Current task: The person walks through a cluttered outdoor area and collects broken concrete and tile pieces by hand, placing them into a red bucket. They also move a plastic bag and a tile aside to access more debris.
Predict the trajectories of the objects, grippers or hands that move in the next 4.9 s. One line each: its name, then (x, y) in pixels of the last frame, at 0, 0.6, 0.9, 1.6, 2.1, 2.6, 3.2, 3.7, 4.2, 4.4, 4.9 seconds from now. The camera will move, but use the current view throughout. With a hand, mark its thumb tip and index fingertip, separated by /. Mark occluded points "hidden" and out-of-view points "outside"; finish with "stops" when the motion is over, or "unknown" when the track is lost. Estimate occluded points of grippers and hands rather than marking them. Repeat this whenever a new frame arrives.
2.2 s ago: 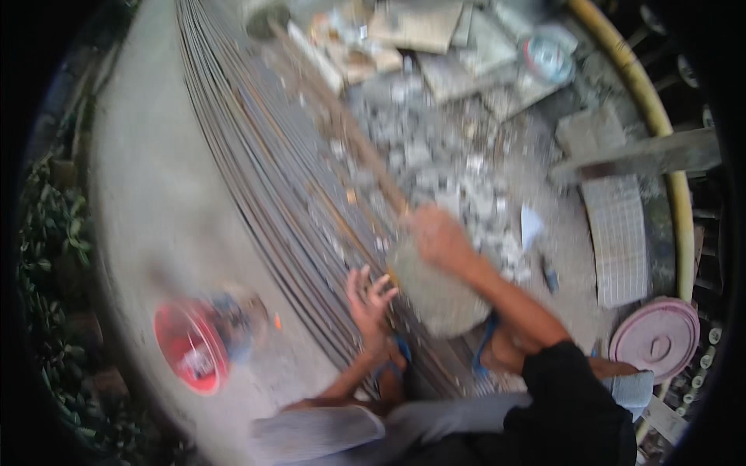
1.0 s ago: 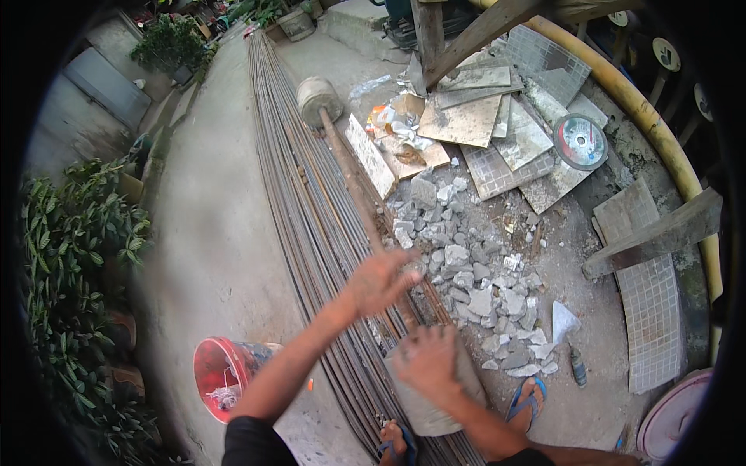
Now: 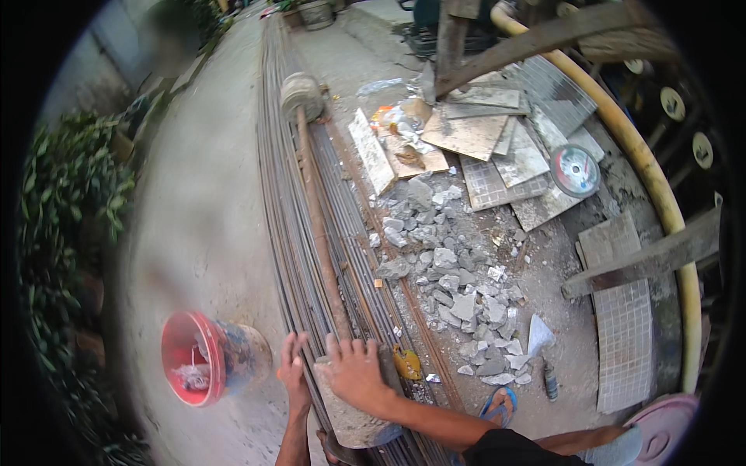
concrete barbell with rusty bar: (322, 239) (328, 238) (307, 242) (333, 233) (348, 232) (339, 249) (352, 268) (399, 384) (361, 315) (360, 317) (338, 270)
metal trowel with dark handle: (543, 351) (543, 351) (543, 351) (543, 351) (543, 351) (540, 350) (492, 335) (502, 357) (539, 401) (541, 365) (505, 332)
pile of broken concrete pieces: (455, 274) (455, 274) (455, 274) (455, 274) (455, 274) (455, 274) (455, 274) (481, 309) (473, 273) (474, 278) (470, 265)
left hand: (302, 358)/(314, 346) (330, 362)/(335, 361) (290, 368)/(299, 368) (340, 352)/(336, 348) (414, 361)/(393, 322) (388, 370)/(379, 342) (388, 371)/(373, 352) (409, 361)/(393, 337) (408, 356)/(392, 331) (404, 366)/(379, 340) (400, 365)/(369, 339)
right hand: (329, 367)/(337, 338) (362, 350)/(366, 329) (323, 373)/(321, 347) (374, 347)/(367, 329) (419, 334)/(420, 315) (541, 379)/(548, 360) (487, 327)/(487, 330) (509, 362)/(514, 364) (549, 395)/(543, 378) (559, 357)/(561, 343) (510, 340)/(518, 342)

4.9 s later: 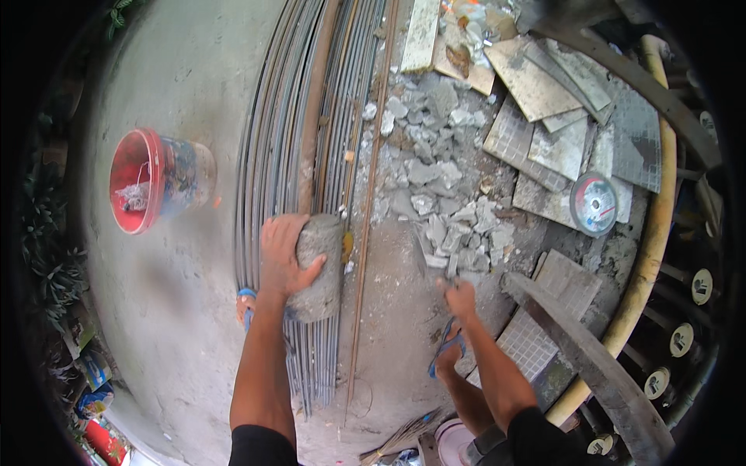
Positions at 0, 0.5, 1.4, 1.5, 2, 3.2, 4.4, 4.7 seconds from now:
concrete barbell with rusty bar: (310, 134) (311, 102) (316, 101) (317, 100) (318, 97) (314, 78) (317, 126) (335, 122)
metal trowel with dark handle: (434, 270) (432, 232) (398, 130) (421, 159) (404, 168) (412, 133) (447, 304) (429, 287)
pile of broken concrete pieces: (445, 192) (458, 187) (457, 163) (463, 166) (458, 163) (466, 166) (467, 221) (462, 226)
right hand: (433, 283)/(438, 288) (438, 251)/(443, 263) (404, 144)/(422, 156) (423, 172)/(444, 183) (393, 170)/(415, 186) (418, 145)/(430, 165) (435, 308)/(450, 306) (439, 302)/(455, 297)

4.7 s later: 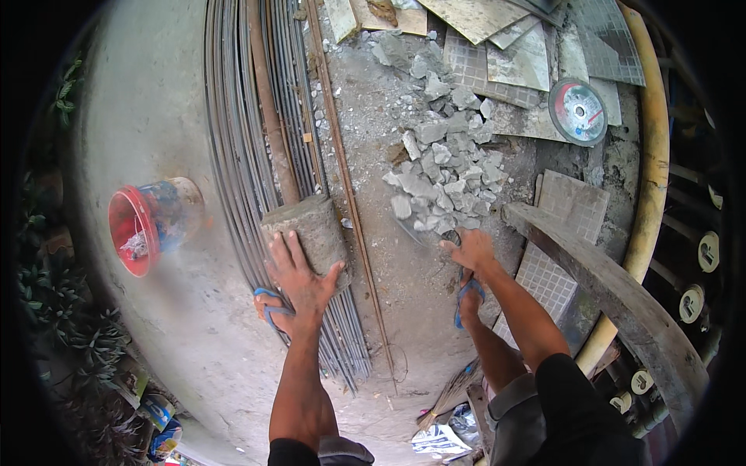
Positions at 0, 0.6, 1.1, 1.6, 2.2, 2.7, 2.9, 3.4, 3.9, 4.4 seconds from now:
concrete barbell with rusty bar: (272, 116) (276, 116) (272, 120) (263, 76) (246, 36) stops
metal trowel with dark handle: (429, 239) (382, 259) (389, 296) (437, 292) (506, 284) (474, 287) (456, 226) (443, 188) (245, 58) (203, 55)
red plastic bucket: (152, 224) (152, 224) (152, 224) (152, 224) (156, 231) (144, 193) (280, 101) (364, 84) stops
long white tile strip: (340, 19) (340, 19) (340, 19) (340, 19) (340, 19) (340, 19) (340, 19) (340, 19) (336, 4) outside
left hand: (341, 261)/(291, 233) (317, 272)/(263, 263) (316, 278)/(264, 264) (325, 270)/(266, 260) (168, 259)/(182, 252) (147, 279)/(158, 258) (229, 170)/(232, 158) (363, 163)/(365, 186) (253, 65)/(247, 75) (214, 52)/(231, 48)
right hand: (442, 251)/(459, 241) (380, 281)/(389, 277) (379, 282)/(406, 244) (396, 287)/(408, 269) (501, 334)/(509, 333) (454, 325)/(460, 328) (445, 269)/(455, 261) (399, 282)/(430, 249) (333, 8)/(358, 6) outside

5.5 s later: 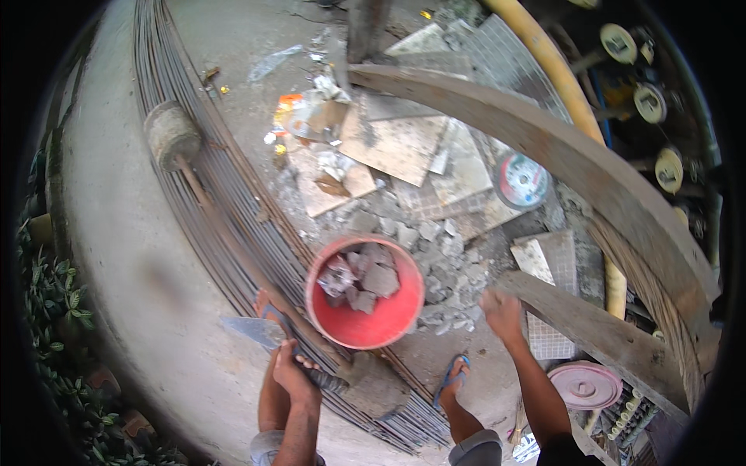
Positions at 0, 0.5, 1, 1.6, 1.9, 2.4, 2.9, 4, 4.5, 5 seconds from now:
metal trowel with dark handle: (277, 344) (243, 301) (257, 296) (268, 295) (272, 297) (265, 300) (263, 299) (283, 352) (259, 317) (261, 310)
large beige tile with cut corner: (392, 146) (398, 148) (448, 120) (437, 120) (405, 149) (388, 149) (456, 203) (556, 260) (550, 238) (550, 238)
gray tile with grid-patterned back: (396, 107) (396, 107) (396, 107) (396, 107) (396, 107) (396, 107) (396, 107) (396, 107) (396, 107) (422, 159)
left hand: (283, 343)/(294, 345) (248, 300)/(261, 301) (265, 298)/(279, 298) (277, 300)/(291, 303) (279, 302)/(294, 305) (270, 304)/(286, 306) (271, 300)/(276, 317) (286, 344)/(294, 345) (268, 321)/(279, 326) (268, 312)/(280, 310)
right hand: (484, 301)/(487, 305) (411, 165)/(408, 171) (469, 166)/(467, 171) (520, 158)/(530, 159) (458, 178)/(472, 173) (411, 144)/(424, 154) (483, 227)/(488, 224) (587, 291)/(593, 278) (470, 254)/(473, 257) (454, 181)/(461, 193)

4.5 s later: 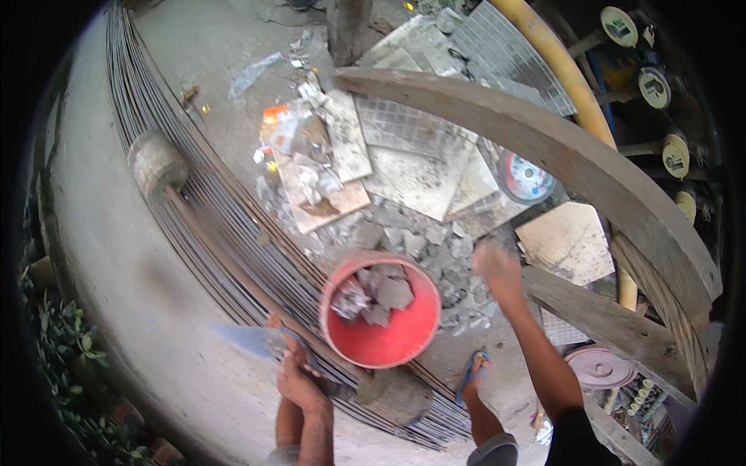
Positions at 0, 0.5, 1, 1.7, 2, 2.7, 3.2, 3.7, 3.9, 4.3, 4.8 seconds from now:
metal trowel with dark handle: (275, 349) (277, 342) (309, 369) (332, 378) (290, 366) (255, 345) (255, 348) (276, 363) (290, 365) (296, 372) (299, 372)
gray tile with grid-patterned back: (403, 126) (425, 166) (591, 381) (581, 253) stops
short dirty white tile strip: (347, 135) (347, 135) (347, 135) (347, 135) (347, 135) (347, 138) (307, 123) (497, 226) (525, 266) (483, 280) (472, 283)
small peach-colored tile: (325, 198) (325, 198) (325, 198) (325, 198) (325, 198) (340, 208) (329, 201) (485, 275) (519, 329) (486, 309) (511, 322)
crumpled white plastic bag: hidden hidden hidden (311, 91) (311, 91) (311, 91) (289, 115) (468, 226) (503, 268) (502, 252) (471, 245)
left hand: (285, 353)/(296, 355) (284, 344)/(295, 339) (312, 361)/(324, 363) (343, 378)/(353, 377) (297, 367)/(312, 365) (261, 350)/(276, 348) (262, 352)/(274, 352) (280, 362)/(295, 362) (292, 365)/(307, 364) (302, 370)/(313, 368) (304, 366)/(314, 370)
right hand: (481, 258)/(484, 259) (459, 186)/(467, 196) (601, 395)/(601, 391) (578, 336)/(576, 337) (500, 303)/(506, 295) (339, 172)/(372, 165) (314, 160)/(330, 145) (510, 282)/(514, 252) (523, 315)/(529, 291) (485, 306)/(514, 289) (507, 340)/(518, 326)

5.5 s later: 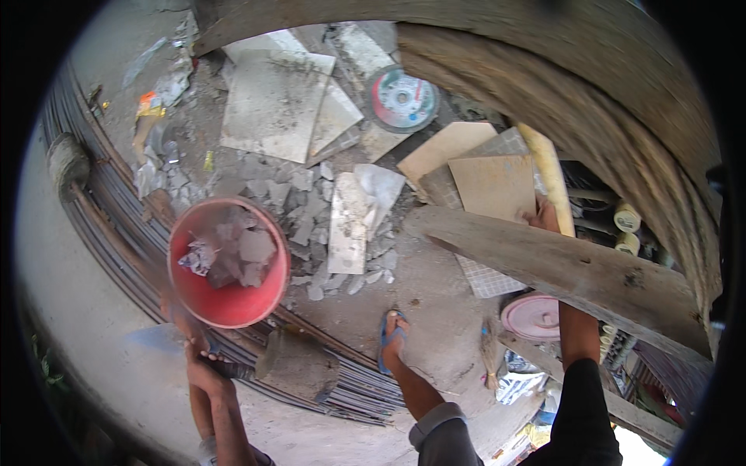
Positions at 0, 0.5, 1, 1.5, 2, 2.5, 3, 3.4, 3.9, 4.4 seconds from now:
metal trowel with dark handle: (183, 347) (171, 340) (178, 338) (177, 338) (138, 297) (141, 308) (171, 328) (189, 339) (168, 321) (131, 298)
short dirty white tile strip: (347, 224) (344, 223) (504, 321) (449, 184) (449, 184) (449, 184) (449, 184) (449, 184) hidden hidden
small peach-colored tile: (494, 190) (475, 172) (475, 172) (475, 172) (475, 172) (475, 172) (475, 172) (475, 172) (475, 172) hidden
large stained white square tile: (275, 105) (275, 105) (275, 105) (275, 105) (279, 108) (269, 112) (510, 347) (542, 219) (476, 196) (476, 196)
left hand: (187, 342)/(196, 340) (177, 339)/(186, 336) (184, 335)/(193, 333) (181, 336)/(192, 334) (143, 300)/(156, 302) (145, 308)/(155, 314) (179, 323)/(188, 321) (192, 334)/(204, 332) (170, 321)/(183, 318) (131, 291)/(144, 287)
right hand: (542, 212)/(544, 201) (346, 260)/(355, 250) (538, 325)/(541, 313) (519, 268)/(520, 270) (293, 147)/(337, 154) (284, 125)/(308, 127) (550, 371)/(557, 362) (574, 287)/(581, 281) (495, 315)/(502, 306) (340, 139)/(353, 152)

